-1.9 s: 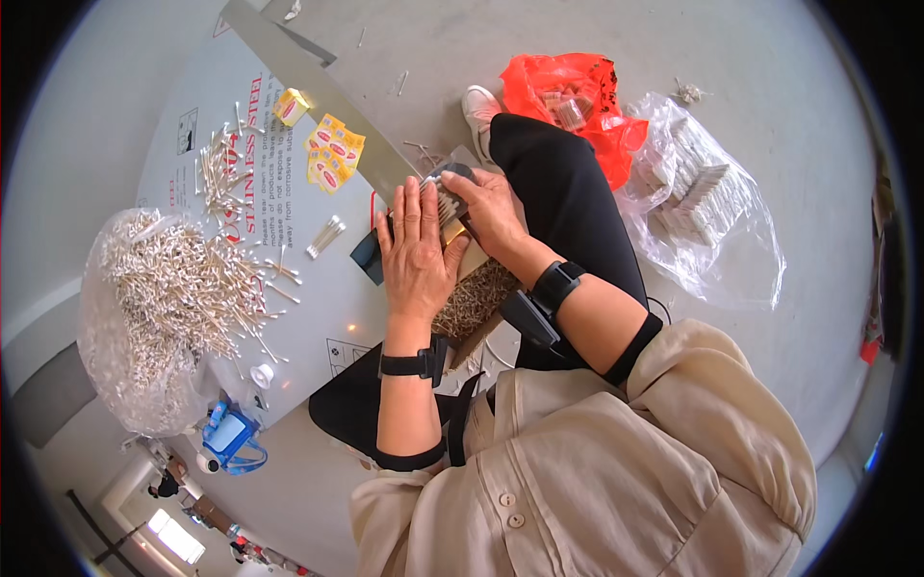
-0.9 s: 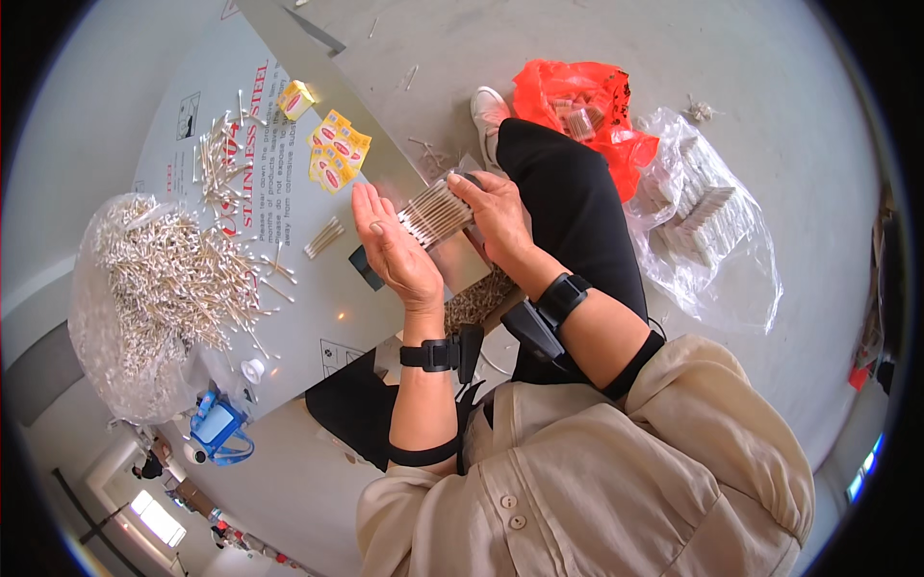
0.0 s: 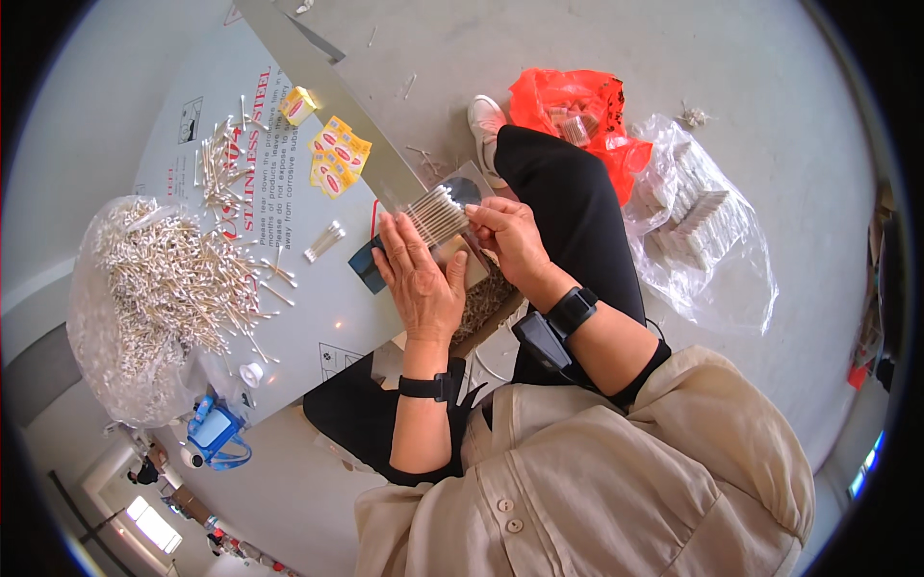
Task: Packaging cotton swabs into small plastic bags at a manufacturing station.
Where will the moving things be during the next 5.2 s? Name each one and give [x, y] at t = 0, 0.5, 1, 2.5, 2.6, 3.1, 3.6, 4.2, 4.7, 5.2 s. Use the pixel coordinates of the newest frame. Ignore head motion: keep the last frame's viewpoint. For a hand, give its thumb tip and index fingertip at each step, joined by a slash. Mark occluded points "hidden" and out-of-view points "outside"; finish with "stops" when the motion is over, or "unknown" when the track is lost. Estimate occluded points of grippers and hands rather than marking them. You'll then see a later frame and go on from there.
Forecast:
yellow paper label: hidden hidden hidden hidden hidden hidden hidden hidden [332, 184] [379, 224]
right hand: [467, 208]/[479, 223] [470, 191]/[478, 207] [463, 201]/[477, 218] [456, 189]/[460, 200] [456, 192]/[457, 199] [454, 188]/[452, 195] [447, 196]/[450, 200] [449, 191]/[452, 201] [456, 182]/[464, 203] [449, 193]/[450, 197]

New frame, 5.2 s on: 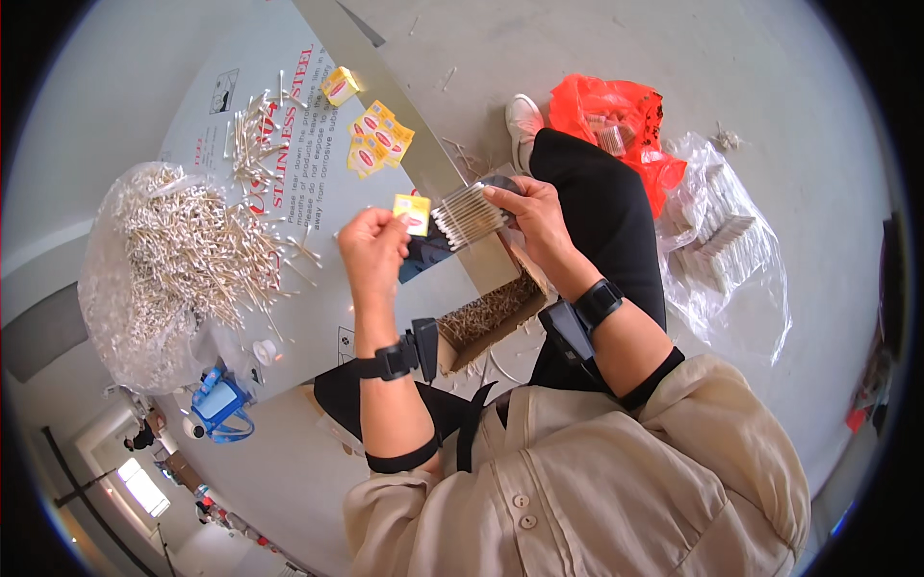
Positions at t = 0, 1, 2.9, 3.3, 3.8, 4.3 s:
yellow paper label: [411, 215] [444, 234] [463, 214] stops
left hand: [406, 216]/[402, 225] [437, 232]/[436, 241] [432, 228]/[421, 205] [477, 243]/[432, 204] [482, 254]/[418, 224] [495, 258]/[427, 228]
right hand: [485, 191]/[485, 195] [481, 194]/[484, 197] [481, 191]/[484, 196] [483, 190]/[483, 194] [503, 202]/[515, 219] [502, 205]/[514, 221]

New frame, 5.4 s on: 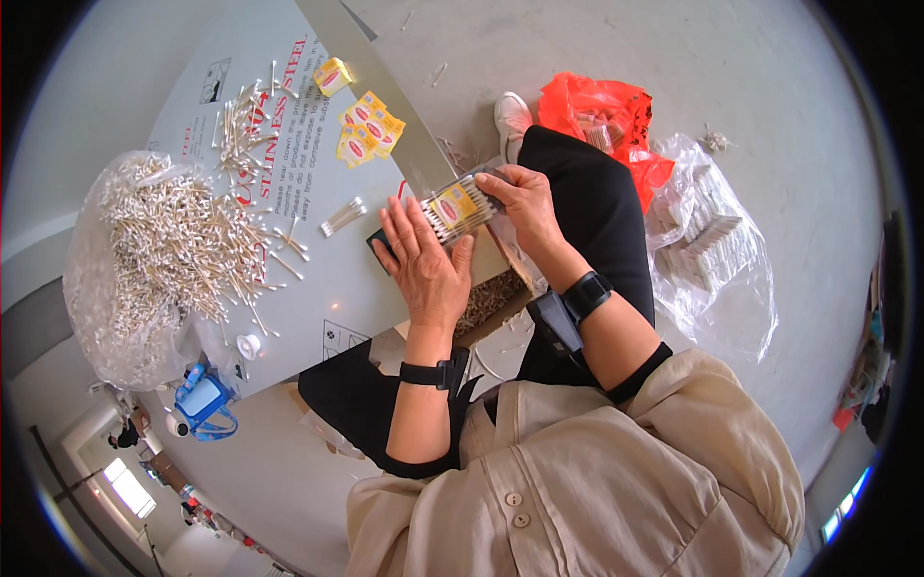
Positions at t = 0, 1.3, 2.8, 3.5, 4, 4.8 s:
bunch of cotton swabs: [344, 218] [344, 218] [344, 218] [347, 216] [363, 262] [373, 268]
left hand: [470, 234]/[408, 198] [477, 236]/[410, 204] [399, 241]/[377, 217] [309, 259]/[299, 268] [318, 259]/[307, 260] [319, 254]/[304, 276]
right hand: [476, 174]/[479, 188] [474, 173]/[474, 186] [484, 166]/[485, 175] [380, 220]/[367, 204] [386, 252]/[374, 248] [387, 268]/[378, 257]

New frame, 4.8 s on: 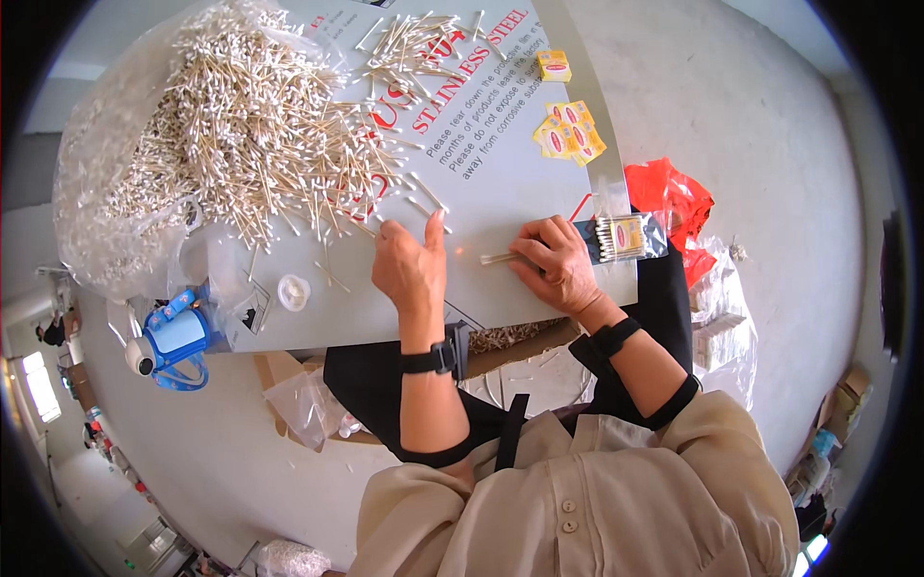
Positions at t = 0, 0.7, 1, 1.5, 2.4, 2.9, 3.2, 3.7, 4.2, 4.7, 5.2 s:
left hand: [433, 221]/[402, 237] [384, 234]/[371, 233] [410, 223]/[402, 228] [439, 201]/[436, 201] [447, 176]/[443, 165] [469, 181]/[459, 170] [474, 202]/[473, 198] [502, 223]/[495, 209] [520, 279]/[481, 227] [478, 253]/[434, 218] [395, 252]/[377, 227]
right hand: [518, 264]/[518, 250] [519, 264]/[519, 254] [520, 265]/[521, 254] [518, 265]/[518, 256] [517, 266]/[517, 259] [523, 249]/[530, 238] [545, 190]/[548, 187] [519, 183]/[522, 183] [507, 225]/[498, 223] [526, 239]/[521, 210] [523, 236]/[519, 209]

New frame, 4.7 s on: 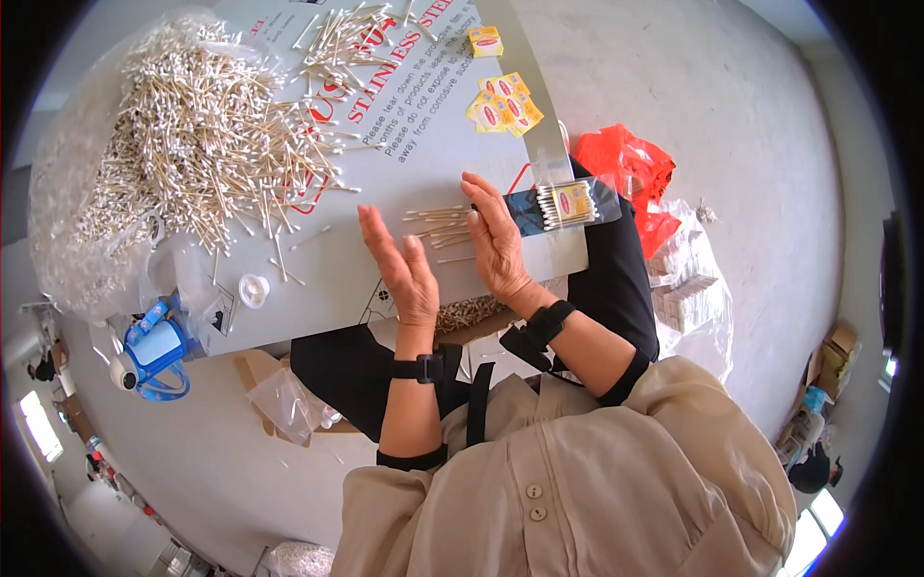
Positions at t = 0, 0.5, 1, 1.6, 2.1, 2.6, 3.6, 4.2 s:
left hand: [420, 233]/[376, 203] [345, 240]/[325, 218] [340, 200]/[334, 179] [376, 197]/[372, 181] [397, 208]/[399, 196] [410, 214]/[399, 193] [417, 224]/[401, 192] [442, 248]/[441, 237]
right hand: [468, 215]/[461, 187] [466, 212]/[460, 185] [461, 222]/[459, 195] [465, 218]/[461, 192] [470, 214]/[465, 185] [476, 207]/[471, 178] [469, 207]/[467, 176] [486, 196]/[480, 180]

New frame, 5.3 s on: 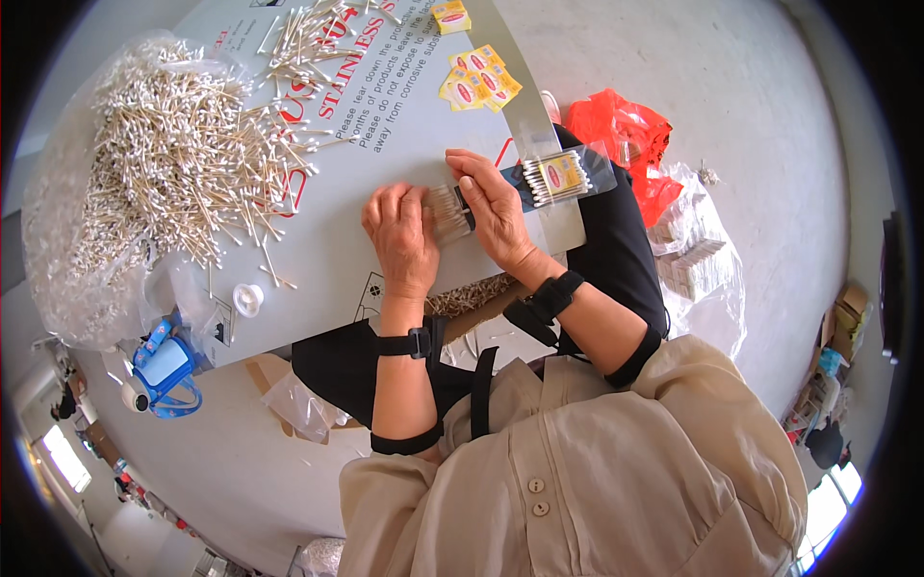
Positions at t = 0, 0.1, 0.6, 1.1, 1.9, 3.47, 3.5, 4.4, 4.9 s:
bunch of cotton swabs: [443, 213] [444, 215] [450, 217] [435, 220] [452, 211] [466, 207] [466, 207] [456, 214] [466, 214]
left hand: [423, 212]/[420, 188] [426, 217]/[419, 192] [468, 239]/[425, 189] [417, 219]/[363, 188] [416, 205]/[417, 192] [476, 223]/[437, 172] [476, 224]/[438, 174] [420, 196]/[396, 161] [472, 227]/[432, 171]
right hand: [464, 180]/[453, 162] [465, 182]/[454, 163] [477, 181]/[463, 161] [472, 190]/[460, 164] [478, 171]/[466, 149] [480, 160]/[466, 136] [476, 164]/[461, 140] [474, 175]/[465, 148] [512, 160]/[494, 140]

